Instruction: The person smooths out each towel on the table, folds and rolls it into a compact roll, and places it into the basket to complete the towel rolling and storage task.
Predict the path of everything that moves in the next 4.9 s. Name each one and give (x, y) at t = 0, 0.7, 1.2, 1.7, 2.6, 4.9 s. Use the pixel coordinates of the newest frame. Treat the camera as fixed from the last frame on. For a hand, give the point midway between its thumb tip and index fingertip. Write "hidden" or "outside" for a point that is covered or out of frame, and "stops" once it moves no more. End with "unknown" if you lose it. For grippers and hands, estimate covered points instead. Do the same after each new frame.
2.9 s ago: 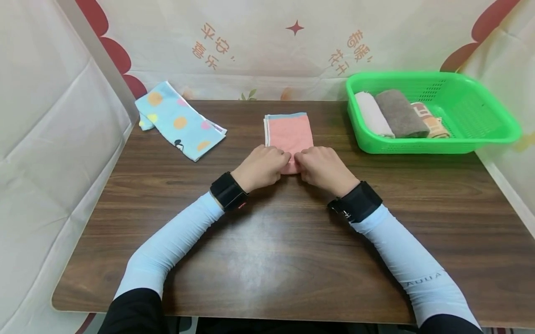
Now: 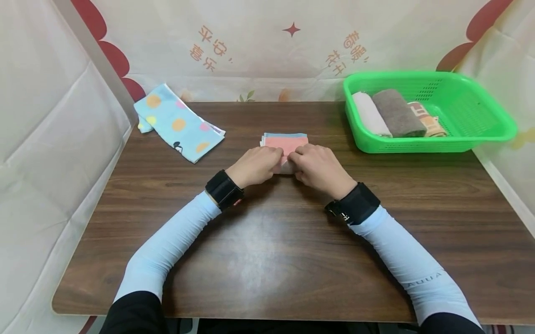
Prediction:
pink and brown towel: (285, 152) (287, 158) (288, 163) (287, 166) (292, 171) hidden
left hand: (283, 164) (288, 167) (292, 165) (291, 167) (287, 161) (306, 156)

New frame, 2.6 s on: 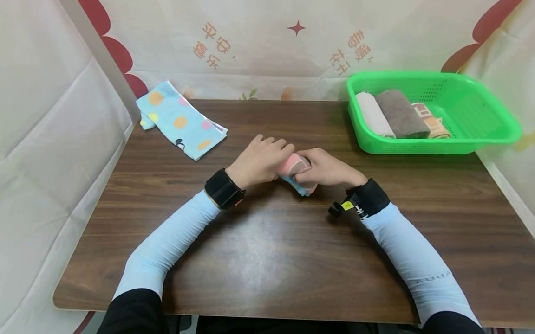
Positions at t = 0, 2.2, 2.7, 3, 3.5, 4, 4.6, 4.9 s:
pink and brown towel: (295, 171) hidden hidden hidden (451, 121) stops
left hand: (289, 160) (309, 156) (310, 158) (307, 156) (279, 157) (255, 143) (208, 118) (208, 119)

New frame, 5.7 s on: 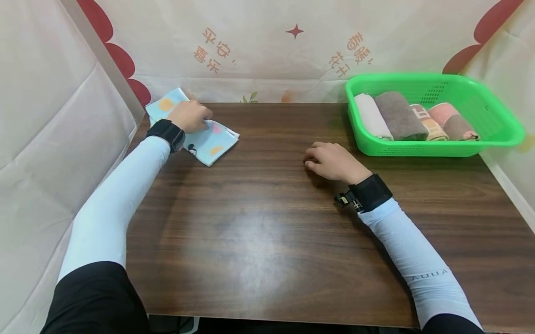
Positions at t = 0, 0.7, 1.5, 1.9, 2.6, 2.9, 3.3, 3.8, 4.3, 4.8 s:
light blue polka-dot towel: (195, 133) (283, 163) (296, 137) (289, 155) (277, 174) (275, 183) (271, 183) (273, 183) (270, 184) (274, 160)
left hand: (213, 124) (302, 151) (255, 126) (230, 156) (203, 196) (199, 212) (214, 159) (222, 144) (210, 141) (197, 142)
right hand: (313, 162) (320, 160) (365, 144) (364, 181) (368, 215) (366, 218) (349, 153) (351, 151) (369, 145) (385, 140)

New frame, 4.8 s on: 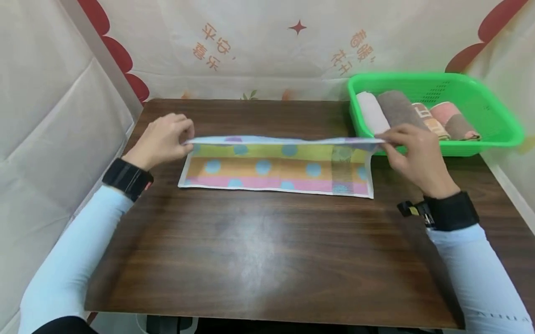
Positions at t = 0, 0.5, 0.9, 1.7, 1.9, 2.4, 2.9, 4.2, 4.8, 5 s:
light blue polka-dot towel: (278, 162) (277, 173) (279, 172) (311, 178) (344, 179) (365, 180) (312, 175) (295, 180) (293, 152) (293, 142)
left hand: (198, 142) (193, 179) (214, 168) (242, 176) (262, 177) (271, 178) (271, 178) (265, 183) (281, 156) (292, 175)
right hand: (388, 141) (373, 193) (374, 171) (420, 170) (456, 167) (458, 139) (326, 136) (300, 171) (307, 155) (306, 147)

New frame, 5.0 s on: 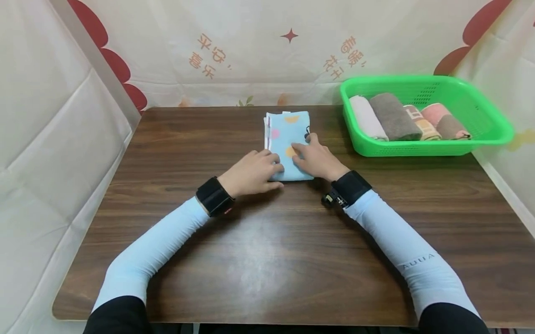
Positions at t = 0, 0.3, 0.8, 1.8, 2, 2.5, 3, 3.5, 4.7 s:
light blue polka-dot towel: (288, 146) (287, 145) (287, 143) (286, 146) (287, 146) (290, 154) (285, 159) stops
right hand: (301, 150) (301, 163) (309, 176) (308, 177) (311, 174) (311, 178) (303, 180) (300, 173) (302, 173)

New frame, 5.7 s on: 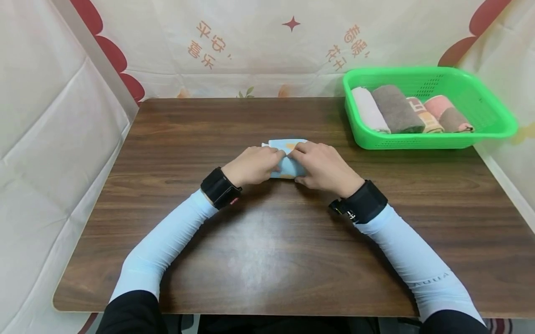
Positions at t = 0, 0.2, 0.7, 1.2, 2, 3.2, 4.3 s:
light blue polka-dot towel: (287, 160) (287, 160) (288, 163) (292, 168) (295, 175) (300, 170) hidden
left hand: (289, 167) (291, 168) (292, 166) (291, 170) (288, 168) (298, 154) unknown

